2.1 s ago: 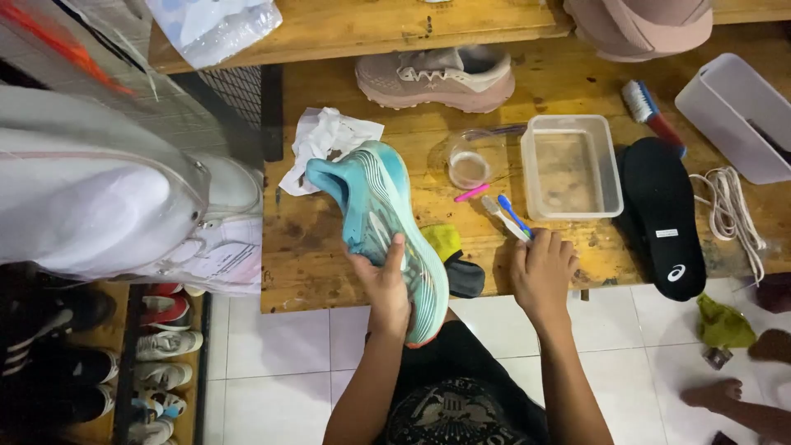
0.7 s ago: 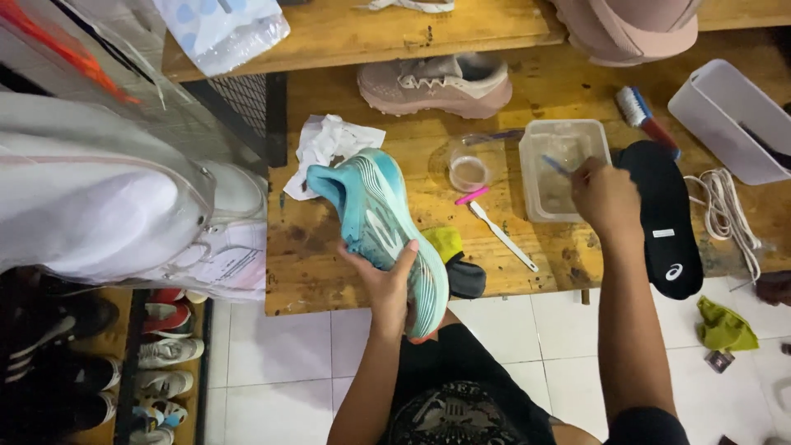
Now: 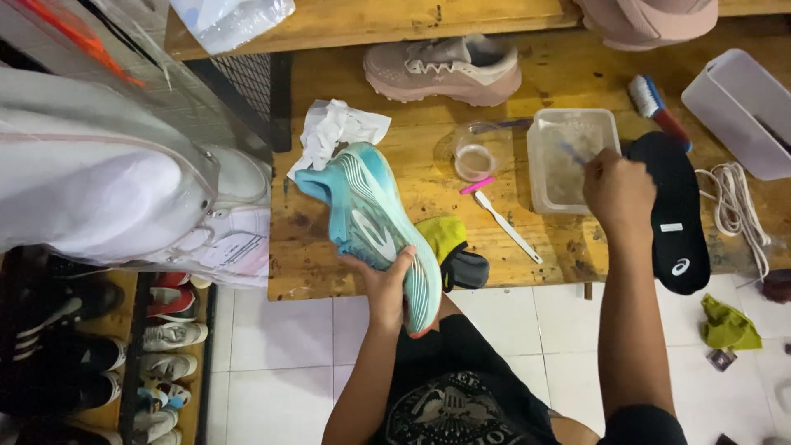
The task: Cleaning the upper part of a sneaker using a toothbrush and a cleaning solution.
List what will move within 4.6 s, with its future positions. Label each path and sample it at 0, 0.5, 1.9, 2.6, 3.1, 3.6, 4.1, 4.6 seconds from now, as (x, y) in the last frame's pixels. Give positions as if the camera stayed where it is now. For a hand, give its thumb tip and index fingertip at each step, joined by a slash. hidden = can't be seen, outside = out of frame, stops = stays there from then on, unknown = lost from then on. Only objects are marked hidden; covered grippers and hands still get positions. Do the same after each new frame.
turquoise running sneaker: (379, 232) (397, 255) (430, 246) (440, 248) (447, 248) (443, 248) (451, 251) (452, 255)
blue toothbrush: (582, 159) (595, 199) (512, 289) (495, 316) (487, 314) (503, 285) (493, 272) (489, 273)
left hand: (409, 248)/(337, 257) (426, 278)/(367, 268) (461, 276)/(380, 243) (459, 279)/(396, 241) (459, 282)/(404, 240) (456, 285)/(404, 241) (453, 291)/(409, 239) (454, 293)/(418, 241)
right hand: (596, 167)/(601, 172) (601, 217)/(603, 216) (516, 252)/(530, 273) (489, 279)/(509, 294) (487, 278)/(507, 288) (509, 245)/(530, 266) (503, 232)/(523, 249) (505, 250)/(525, 252)

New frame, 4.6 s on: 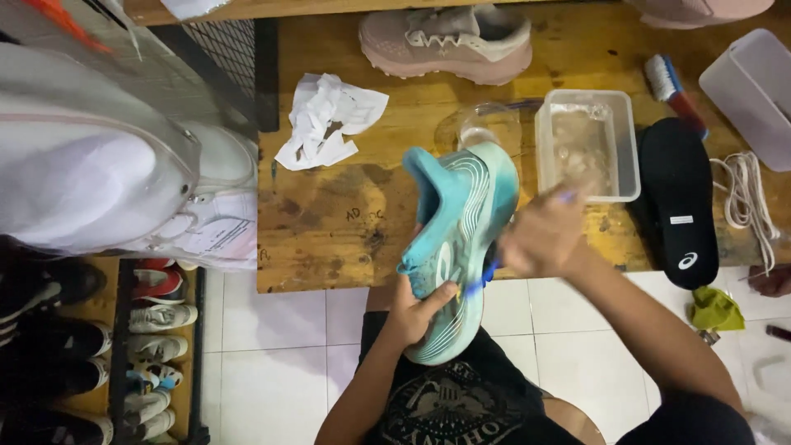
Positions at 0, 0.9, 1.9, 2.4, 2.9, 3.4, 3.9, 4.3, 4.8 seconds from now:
turquoise running sneaker: (454, 247) (451, 250) (450, 250) (447, 248) (435, 248) (423, 243) (421, 249) (436, 251) (422, 249)
blue toothbrush: (492, 267) (494, 260) (500, 274) (512, 273) (514, 288) (510, 318) (509, 314) (488, 296) (477, 264)
left hand: (455, 288)/(417, 231) (456, 289)/(412, 237) (452, 290)/(402, 241) (450, 287)/(399, 242) (457, 284)/(408, 244) (450, 275)/(397, 249) (434, 280)/(391, 251) (442, 287)/(407, 250) (433, 286)/(402, 250)
right hand: (510, 244)/(531, 246) (507, 218)/(522, 239) (509, 235)/(528, 253) (523, 233)/(545, 258) (533, 253)/(552, 278) (492, 326)/(509, 338) (524, 281)/(541, 303) (519, 241)/(524, 263) (505, 210)/(514, 235)

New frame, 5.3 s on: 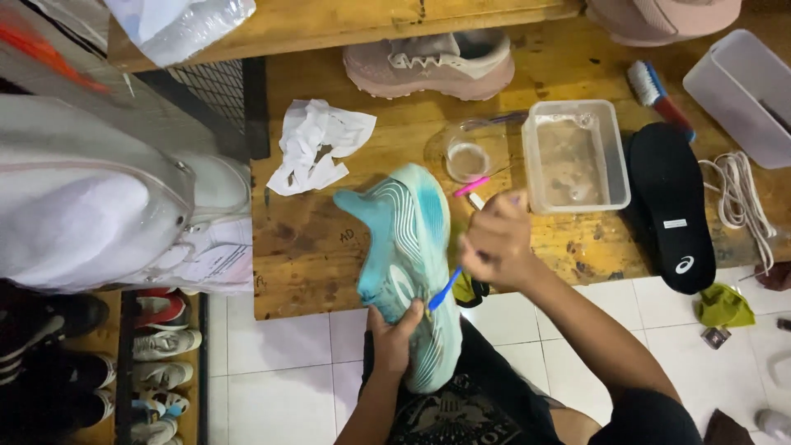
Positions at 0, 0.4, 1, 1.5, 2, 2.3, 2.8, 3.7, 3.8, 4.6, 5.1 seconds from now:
turquoise running sneaker: (410, 272) (410, 284) (415, 283) (414, 282) (415, 280) (416, 282) (413, 280) (407, 282) (403, 283) (391, 295) (406, 302)
blue toothbrush: (455, 277) (461, 221) (437, 214) (433, 193) (432, 192) (435, 190) (430, 230) (480, 226) (523, 199) (478, 244) (478, 244)
white toothbrush: (478, 201) (478, 201) (478, 201) (478, 201) (478, 201) (478, 201) (478, 201) (478, 201) (478, 201) (489, 229) (449, 216)
left hand: (419, 303)/(397, 275) (414, 303)/(390, 273) (416, 297)/(396, 267) (416, 293)/(396, 261) (416, 293)/(392, 259) (418, 295)/(402, 263) (416, 293)/(397, 262) (412, 299)/(398, 272) (408, 301)/(384, 269) (390, 246)/(360, 229) (411, 235)/(388, 227)
right hand: (477, 224)/(487, 243) (475, 194)/(483, 210) (439, 173)/(457, 187) (436, 160)/(457, 172) (436, 170)/(442, 180) (440, 161)/(450, 171) (429, 197)/(438, 205) (510, 193)/(515, 215) (548, 188)/(548, 207) (489, 231)/(502, 222) (462, 207)/(470, 209)

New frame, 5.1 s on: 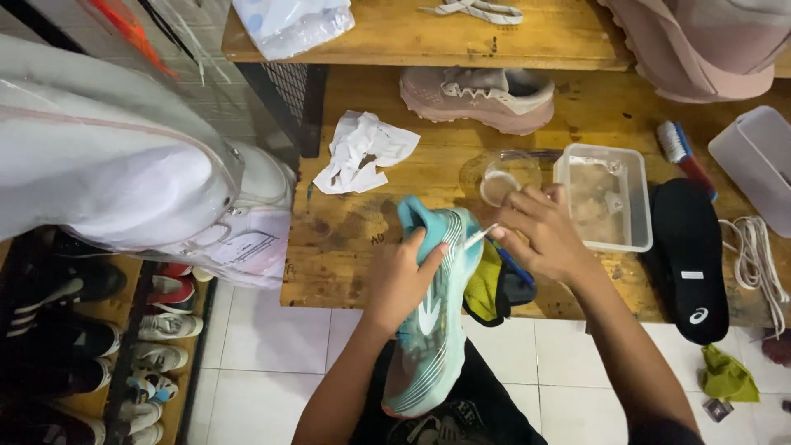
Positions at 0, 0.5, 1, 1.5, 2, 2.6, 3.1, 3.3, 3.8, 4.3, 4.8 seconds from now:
turquoise running sneaker: (431, 309) (434, 306) (434, 309) (434, 315) (435, 310) (440, 314) (437, 311) (435, 312) (425, 314) (413, 319) (417, 319)
white toothbrush: (492, 229) (477, 221) (478, 230) (496, 205) (602, 151) (640, 179) (635, 177) (590, 151) (529, 165) (502, 197) (473, 230)
left hand: (446, 245)/(423, 237) (448, 248)/(429, 238) (450, 251)/(429, 238) (448, 251)/(428, 238) (448, 248)/(426, 245) (452, 247)/(428, 233) (450, 245)/(425, 232) (449, 247)/(427, 250) (441, 247)/(430, 250) (435, 254)/(428, 253) (435, 256)/(426, 251)
right hand: (497, 227)/(503, 231) (465, 220)/(478, 223) (463, 235)/(475, 238) (456, 253)/(476, 250) (597, 150)/(607, 154) (616, 198)/(611, 190) (635, 174)/(634, 179) (589, 151)/(598, 161) (537, 163)/(544, 166) (457, 240)/(477, 246) (464, 210)/(490, 222)

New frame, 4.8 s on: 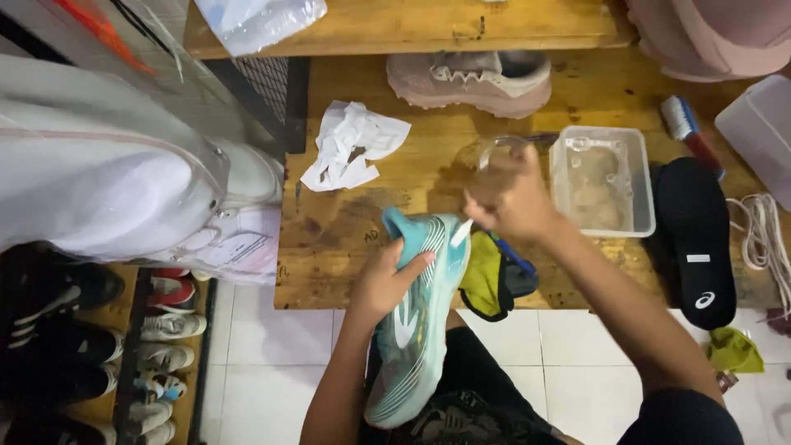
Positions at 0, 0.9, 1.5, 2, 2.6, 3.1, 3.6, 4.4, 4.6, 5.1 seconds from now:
white toothbrush: (467, 226) (466, 237) (454, 250) (458, 227) (455, 250) (452, 247) (441, 275) (442, 286) (439, 288) (441, 266)
left hand: (430, 251)/(421, 245) (420, 249)/(417, 244) (400, 245)/(400, 236) (408, 252)/(407, 245) (400, 249)/(401, 243) (413, 243)/(412, 247) stops
right hand: (459, 202)/(486, 213) (476, 207)/(495, 230) (463, 212)/(481, 231) (462, 200)/(482, 220) (465, 228)/(482, 255) (444, 226)/(471, 238) (421, 250)/(444, 251) (427, 259)/(447, 254) (432, 243)/(462, 245) (437, 235)/(465, 239)

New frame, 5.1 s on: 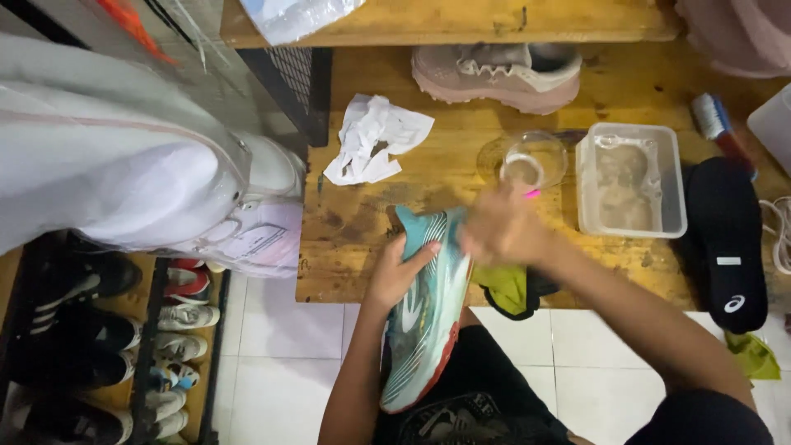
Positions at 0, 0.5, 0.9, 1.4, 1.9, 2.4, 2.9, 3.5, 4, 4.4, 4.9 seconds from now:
white toothbrush: (465, 262) (468, 248) (464, 281) (480, 268) (471, 272) (464, 277) (465, 286) (476, 249) (471, 260) (480, 237) (485, 238)
left hand: (432, 243)/(433, 239) (437, 242)/(435, 251) (438, 244)/(433, 255) (438, 240)/(431, 243) (436, 240)/(431, 236) (438, 240)/(433, 245) (438, 239)/(434, 243) (439, 240)/(434, 245) (438, 240)/(433, 243) (439, 241)/(434, 240) (440, 243)/(434, 255)
right hand: (461, 231)/(489, 235) (468, 222)/(494, 233) (467, 246)/(489, 259) (485, 268)/(499, 273) (475, 277)/(479, 287) (470, 275)/(493, 284) (479, 273)/(489, 285) (493, 248)/(503, 256) (484, 252)/(494, 261) (490, 232)/(500, 241) (495, 236)/(512, 245)

